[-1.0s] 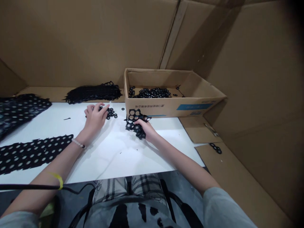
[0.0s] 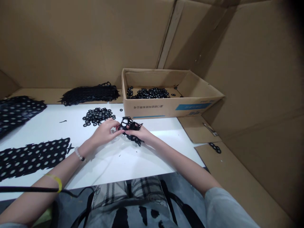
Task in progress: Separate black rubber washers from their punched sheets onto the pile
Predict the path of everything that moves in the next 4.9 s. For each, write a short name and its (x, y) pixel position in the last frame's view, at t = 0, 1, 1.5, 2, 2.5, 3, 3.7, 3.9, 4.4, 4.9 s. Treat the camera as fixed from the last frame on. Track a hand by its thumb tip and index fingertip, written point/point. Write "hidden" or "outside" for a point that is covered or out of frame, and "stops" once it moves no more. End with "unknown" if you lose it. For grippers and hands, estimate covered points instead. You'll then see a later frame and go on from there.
left hand: (123, 130)/(119, 131) (117, 126)/(118, 131) (122, 128)/(121, 129) (96, 111)/(96, 110) (123, 126)/(121, 130) (106, 133)/(103, 130) (101, 124)/(101, 124) (103, 122)/(103, 120) (123, 128)/(119, 130) (124, 132)/(121, 138)

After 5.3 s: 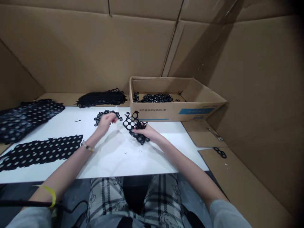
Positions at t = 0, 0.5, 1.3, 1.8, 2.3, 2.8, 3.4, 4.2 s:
left hand: (115, 115)/(117, 122) (122, 120)/(123, 115) (130, 132)/(125, 133) (127, 128)/(124, 134) (108, 115)/(109, 111) (122, 120)/(116, 116) (132, 132)/(128, 138) (124, 122)/(121, 128)

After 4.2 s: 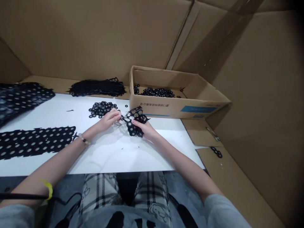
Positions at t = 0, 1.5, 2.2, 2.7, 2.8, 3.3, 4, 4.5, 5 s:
black punched rubber sheet: (135, 121) (137, 125) (139, 119) (139, 122) (138, 122) (137, 124) (135, 124) (136, 126) (138, 127)
left hand: (123, 116)/(120, 123) (129, 128)/(124, 129) (101, 102)/(105, 107) (118, 113)/(119, 110) (126, 122)/(125, 119) (131, 128)/(128, 127) (129, 128)/(123, 128) (128, 128)/(125, 132) (127, 124)/(124, 130)
right hand: (132, 122)/(133, 120) (132, 129)/(131, 125) (136, 122)/(140, 121) (136, 122)/(138, 123) (135, 123)/(137, 123) (132, 129)/(133, 126) (130, 130)/(131, 126) (130, 132)/(130, 129) (132, 130)/(133, 127)

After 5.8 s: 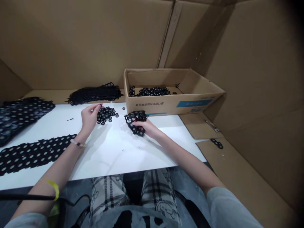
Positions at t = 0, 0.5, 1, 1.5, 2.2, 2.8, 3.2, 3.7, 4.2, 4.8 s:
black punched rubber sheet: (136, 122) (135, 122) (133, 122) (132, 124) (136, 121) (134, 123) (134, 119) (135, 117) (133, 118) (132, 117)
left hand: (103, 107)/(106, 107) (124, 121)/(124, 124) (124, 122)/(119, 124) (126, 126)/(123, 133) (106, 112)/(106, 106) (127, 129)/(123, 131) (116, 117)/(116, 124) (113, 115)/(115, 113) (126, 127)/(122, 127) (107, 113)/(108, 119)
right hand: (133, 124)/(134, 121) (131, 125)/(131, 123) (129, 127)/(130, 125) (128, 129)/(129, 129) (133, 121)/(134, 122) (129, 131)/(131, 126) (131, 125)/(133, 122) (132, 122)/(134, 120) (131, 127)/(133, 120) (132, 124)/(136, 121)

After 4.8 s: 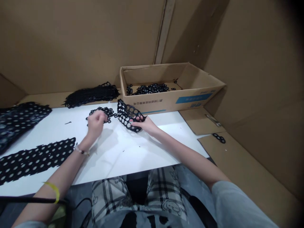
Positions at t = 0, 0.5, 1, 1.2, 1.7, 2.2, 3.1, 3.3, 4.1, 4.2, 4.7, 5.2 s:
left hand: (104, 114)/(106, 120) (126, 128)/(122, 129) (126, 127)/(124, 128) (122, 124)/(119, 131) (105, 112)/(104, 118) (109, 115)/(108, 114) (100, 110)/(106, 113) (97, 109)/(99, 107) (125, 129)/(123, 135) (124, 129)/(123, 135) (124, 131)/(120, 133) (124, 134)/(121, 136)
right hand: (130, 124)/(135, 121) (128, 124)/(134, 123) (128, 125)/(132, 123) (128, 125)/(134, 123) (130, 121)/(136, 119) (131, 120)/(130, 116) (130, 123)/(132, 118) (132, 121)/(137, 119) (127, 132)/(128, 126) (126, 133)/(128, 126) (126, 130)/(130, 122) (124, 135)/(128, 127)

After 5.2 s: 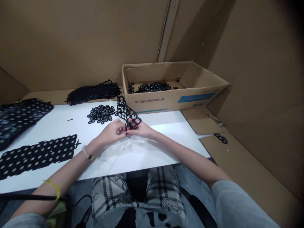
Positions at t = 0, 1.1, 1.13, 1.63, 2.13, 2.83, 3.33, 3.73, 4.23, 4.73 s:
black punched rubber sheet: (128, 115) (128, 117) (128, 117) (128, 114) (130, 115) (133, 106) (107, 96) (93, 90) stops
left hand: (126, 132)/(123, 134) (124, 133)/(127, 137) (124, 133)/(126, 137) (125, 129)/(124, 134) (106, 113)/(109, 116) (105, 114)/(107, 108) (107, 116)/(110, 109) (107, 116)/(109, 108) (83, 113)/(86, 104) (69, 142)/(67, 141)
right hand: (126, 133)/(129, 125) (129, 134)/(130, 128) (130, 134)/(130, 127) (133, 128)/(133, 124) (139, 124)/(139, 119) (140, 88)/(137, 90) unknown

